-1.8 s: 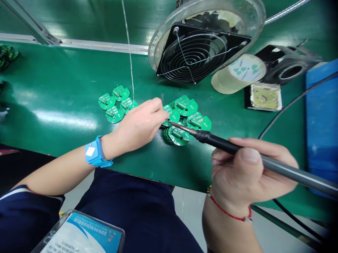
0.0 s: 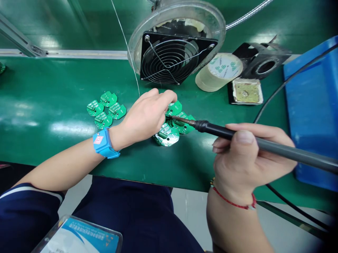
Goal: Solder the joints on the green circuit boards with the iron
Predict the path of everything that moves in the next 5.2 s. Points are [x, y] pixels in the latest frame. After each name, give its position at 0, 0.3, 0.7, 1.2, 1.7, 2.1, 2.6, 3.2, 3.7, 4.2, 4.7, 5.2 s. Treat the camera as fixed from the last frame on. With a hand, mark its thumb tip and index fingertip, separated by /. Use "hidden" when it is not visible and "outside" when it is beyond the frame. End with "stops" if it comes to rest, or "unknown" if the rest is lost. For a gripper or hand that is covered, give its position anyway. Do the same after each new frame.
black and grey soldering iron: [246, 139] [246, 139] [246, 138] [247, 139] [208, 145] [253, 161] [251, 187] [249, 187] [250, 186] [263, 183] [274, 177] [274, 177]
thin silver solder wire: [131, 60] [134, 60] [135, 60] [120, 54] [116, 43] [89, 56] [104, 71] [111, 79] [117, 77] [111, 74] [132, 70] [135, 68]
left hand: [158, 108]/[172, 107] [159, 109]/[175, 107] [160, 111]/[183, 101] [163, 120]/[183, 111] [173, 140]/[173, 141] [146, 148]/[152, 149] [142, 139]/[148, 141] [148, 140]/[152, 142] [153, 138]/[154, 140] [153, 133]/[161, 135] [170, 124]/[173, 130] [172, 124]/[173, 128]
right hand: [237, 128]/[228, 125] [239, 128]/[229, 125] [237, 126]/[226, 123] [231, 132]/[235, 119] [185, 141]/[195, 123] [230, 150]/[242, 132] [254, 180]/[237, 168] [246, 177]/[233, 167] [246, 173]/[231, 163] [268, 177]/[249, 163] [270, 165]/[252, 155] [272, 166]/[252, 155]

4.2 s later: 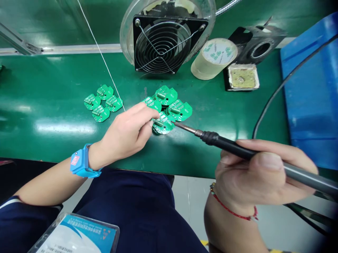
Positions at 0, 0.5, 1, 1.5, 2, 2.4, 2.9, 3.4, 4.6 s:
black and grey soldering iron: [256, 157] [267, 152] [266, 152] [266, 149] [268, 149] [269, 149] [311, 94] [241, 92] [252, 104]
thin silver solder wire: [105, 62] [125, 57] [128, 56] [129, 54] [129, 55] [130, 55] [80, 37] [71, 39] [51, 39]
green four-board circuit panel: [165, 110] [165, 110] [165, 110] [165, 110] [165, 110] [165, 110] [165, 110] [164, 110] [106, 101]
left hand: [149, 121]/[158, 123] [166, 111]/[169, 117] [168, 112]/[169, 117] [173, 110]/[170, 115] [173, 111]/[170, 116] [177, 114]/[175, 119] [136, 94]/[139, 94] [150, 105]/[144, 105] [92, 104]/[92, 99]
right hand: [260, 151]/[243, 141] [263, 140]/[246, 133] [265, 141]/[246, 134] [266, 138]/[247, 130] [266, 137]/[248, 131] [265, 137]/[248, 131] [299, 80]/[283, 69] [224, 89]/[229, 71] [223, 101]/[236, 86]

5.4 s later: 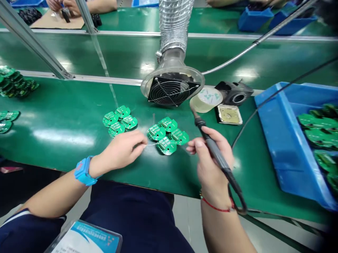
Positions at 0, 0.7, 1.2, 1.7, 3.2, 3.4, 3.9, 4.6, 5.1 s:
black and grey soldering iron: [213, 148] [210, 154] [208, 154] [208, 154] [222, 152] [219, 152] [219, 150] [220, 150] [231, 157]
thin silver solder wire: [107, 76] [109, 92] [114, 95] [116, 94] [137, 90] [137, 91] [141, 91] [143, 91] [126, 89]
left hand: [143, 141]/[145, 145] [130, 134]/[134, 137] [136, 135]/[140, 138] [138, 133]/[143, 137] [158, 125]/[161, 130] [159, 126]/[161, 130] [163, 125]/[162, 128] [164, 126]/[163, 130] [152, 127]/[159, 129]
right hand: [196, 140]/[201, 128] [202, 147]/[193, 145] [200, 147]/[192, 144] [198, 146]/[191, 143] [215, 143]/[206, 141] [213, 142]/[203, 140] [213, 141]/[204, 139] [213, 141]/[203, 139] [229, 148]/[216, 144]

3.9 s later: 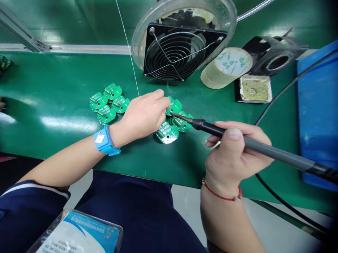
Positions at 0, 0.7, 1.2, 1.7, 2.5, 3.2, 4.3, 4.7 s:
black and grey soldering iron: [238, 138] [239, 139] [256, 149] [255, 158] [252, 157] stops
thin silver solder wire: [132, 60] [134, 60] [104, 54] [126, 62] [127, 67] [127, 67] [108, 70] [106, 71]
left hand: [162, 107]/[161, 111] [163, 109]/[162, 113] [147, 110]/[156, 112] [152, 136]/[155, 141] [157, 134]/[158, 140] [161, 134]/[159, 139] [151, 133]/[154, 138] [154, 133]/[155, 137]
right hand: [230, 126]/[216, 123] [231, 126]/[215, 123] [254, 137]/[234, 130] [250, 147]/[227, 146] [248, 146]/[225, 145] [250, 146]/[225, 145] [248, 146]/[225, 145] [246, 144]/[224, 145]

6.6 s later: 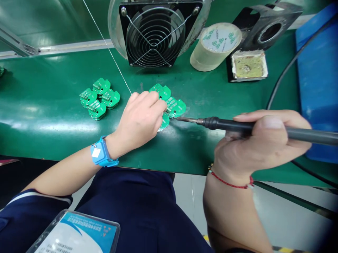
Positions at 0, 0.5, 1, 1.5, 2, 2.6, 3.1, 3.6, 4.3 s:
black and grey soldering iron: [261, 130] [261, 129] [263, 130] [261, 128] [261, 127] [261, 127] [266, 128] [317, 96] [249, 86]
thin silver solder wire: [112, 55] [116, 56] [119, 56] [123, 56] [124, 56] [123, 56] [125, 55] [56, 33] [86, 37]
left hand: [159, 109]/[159, 114] [163, 110]/[161, 116] [167, 110]/[164, 115] [170, 111]/[168, 114] [172, 109]/[171, 112] [168, 110]/[170, 111] [173, 110]/[173, 113] [125, 85]/[127, 87] [145, 105]/[140, 106]
right hand: [271, 116]/[235, 120] [273, 114]/[234, 120] [278, 116]/[239, 119] [268, 113]/[233, 117] [268, 113]/[232, 117] [265, 113]/[232, 117] [276, 114]/[237, 119] [300, 73]/[277, 69] [229, 79]/[235, 63]

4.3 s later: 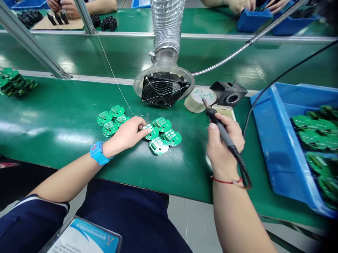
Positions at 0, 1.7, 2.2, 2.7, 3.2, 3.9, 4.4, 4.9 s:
black and grey soldering iron: [223, 131] [225, 131] [253, 129] [231, 138] [205, 153] [193, 152] [199, 151] [197, 152]
thin silver solder wire: [115, 77] [116, 70] stops
green four-board circuit panel: [161, 136] [113, 119] stops
right hand: [210, 125]/[213, 114] [218, 127]/[218, 119] [240, 124]/[242, 116] [212, 126]/[217, 121] [184, 145]/[181, 132] [179, 142]/[180, 131] [186, 135]/[188, 128] [182, 139]/[182, 131]

